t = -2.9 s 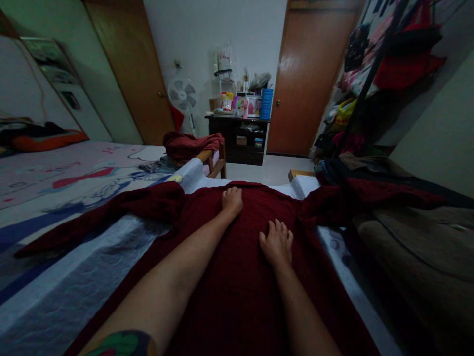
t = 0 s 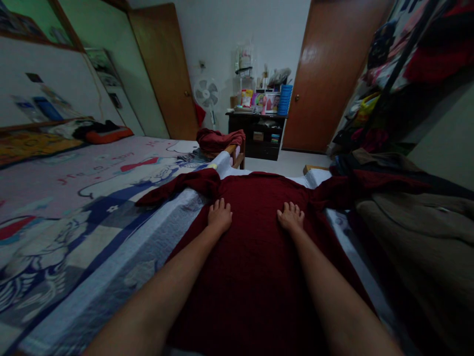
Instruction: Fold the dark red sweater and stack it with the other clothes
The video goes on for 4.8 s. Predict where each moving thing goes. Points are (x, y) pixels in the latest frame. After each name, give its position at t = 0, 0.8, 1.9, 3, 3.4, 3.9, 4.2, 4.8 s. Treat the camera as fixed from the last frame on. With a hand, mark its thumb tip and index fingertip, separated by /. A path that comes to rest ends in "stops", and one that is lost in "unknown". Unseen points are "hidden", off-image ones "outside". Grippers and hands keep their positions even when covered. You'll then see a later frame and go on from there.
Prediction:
dark red sweater: (255, 231) (255, 231) (255, 231) (255, 231) (255, 231) (255, 231) (255, 231) (258, 241)
left hand: (233, 213)/(231, 206) (259, 255)/(264, 241) (263, 273)/(262, 250) (268, 281)/(268, 260) unknown
right hand: (279, 210)/(286, 203) (277, 250)/(278, 234) (270, 276)/(268, 257) (275, 277)/(272, 258) (286, 286)/(295, 263) (305, 297)/(312, 279) (307, 310)/(313, 294) (343, 303)/(332, 274)

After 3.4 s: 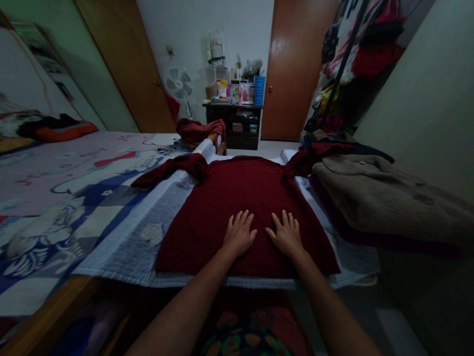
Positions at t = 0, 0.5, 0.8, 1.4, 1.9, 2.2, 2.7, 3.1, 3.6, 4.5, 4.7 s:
right hand: (267, 229)/(273, 214) (280, 231)/(285, 221) (281, 237)/(286, 229) (304, 228)/(297, 215) (300, 226)/(295, 227) (298, 222)/(294, 224) (287, 225)/(286, 230) (282, 224)/(282, 232) (262, 225)/(262, 212) stops

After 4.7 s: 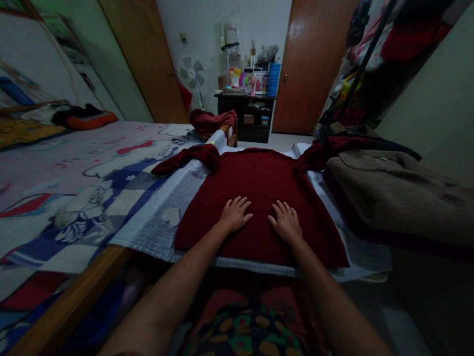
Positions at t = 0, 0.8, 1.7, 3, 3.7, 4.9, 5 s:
left hand: (252, 214)/(251, 202) (238, 199)/(240, 192) (227, 191)/(228, 192) (259, 220)/(260, 212) (261, 207)/(261, 199) (253, 202)/(244, 193) (253, 203)/(245, 194)
right hand: (270, 216)/(273, 205) (279, 206)/(280, 199) (292, 196)/(290, 197) (282, 206)/(284, 199) (278, 187)/(280, 186) (243, 178)/(243, 178) (244, 177)/(243, 177)

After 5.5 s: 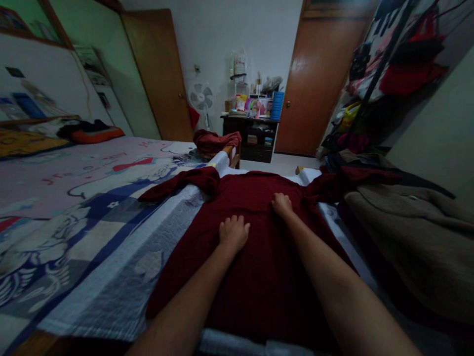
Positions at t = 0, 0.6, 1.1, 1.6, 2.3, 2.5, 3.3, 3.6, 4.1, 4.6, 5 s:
left hand: (249, 226)/(243, 222) (243, 227)/(240, 213) (244, 227)/(240, 213) (244, 227)/(240, 213) (235, 209)/(231, 205) (235, 201)/(232, 201) (248, 194)/(245, 188) (258, 205)/(255, 201) (237, 198)/(230, 192) (263, 202)/(262, 195) (267, 206)/(264, 197)
right hand: (274, 201)/(272, 199) (283, 200)/(281, 198) (288, 212)/(293, 206) (280, 211)/(285, 203) (270, 215)/(273, 207) (271, 215)/(273, 207) (271, 215)/(273, 207) (271, 214)/(274, 207) (271, 215)/(274, 207) (271, 215)/(273, 207) (272, 215)/(279, 207)

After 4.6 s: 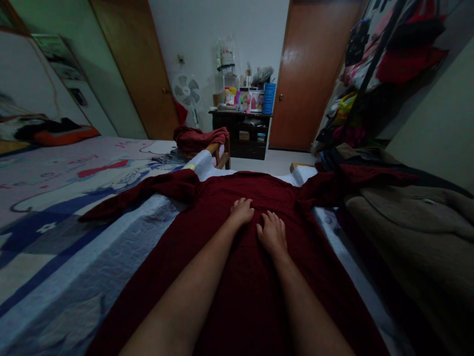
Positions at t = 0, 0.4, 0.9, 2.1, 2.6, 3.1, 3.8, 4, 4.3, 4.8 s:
dark red sweater: (244, 238) (244, 238) (244, 238) (244, 238) (244, 238) (244, 238) (244, 238) (244, 238) (243, 230) (243, 229)
left hand: (250, 209)/(250, 200) (255, 214)/(252, 203) (255, 214)/(251, 200) (253, 209)/(247, 198) (253, 209)/(247, 198) (250, 207)/(246, 199) (248, 201)/(240, 193) (242, 193)/(236, 187) (235, 183)/(230, 181) (247, 186)/(242, 179)
right hand: (259, 225)/(263, 215) (260, 225)/(269, 214) (262, 210)/(258, 201) (264, 184)/(269, 179) (269, 187)/(276, 183) (261, 203)/(264, 193) (257, 210)/(262, 201) stops

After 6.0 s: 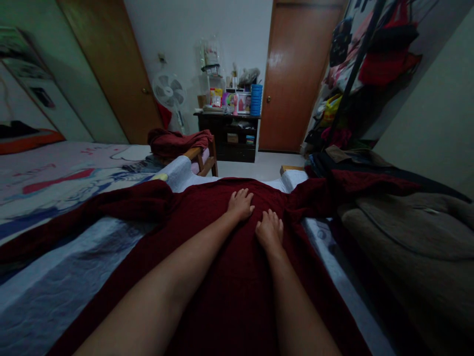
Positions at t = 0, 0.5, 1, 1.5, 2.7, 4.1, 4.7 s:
left hand: (254, 205)/(252, 195) (230, 195)/(223, 187) (242, 219)/(236, 207) (241, 258)/(237, 236) unknown
right hand: (260, 223)/(264, 212) (260, 223)/(263, 213) (258, 223)/(261, 210) (254, 222)/(262, 212) (248, 195)/(255, 188) (249, 234)/(254, 219) (248, 237)/(251, 223)

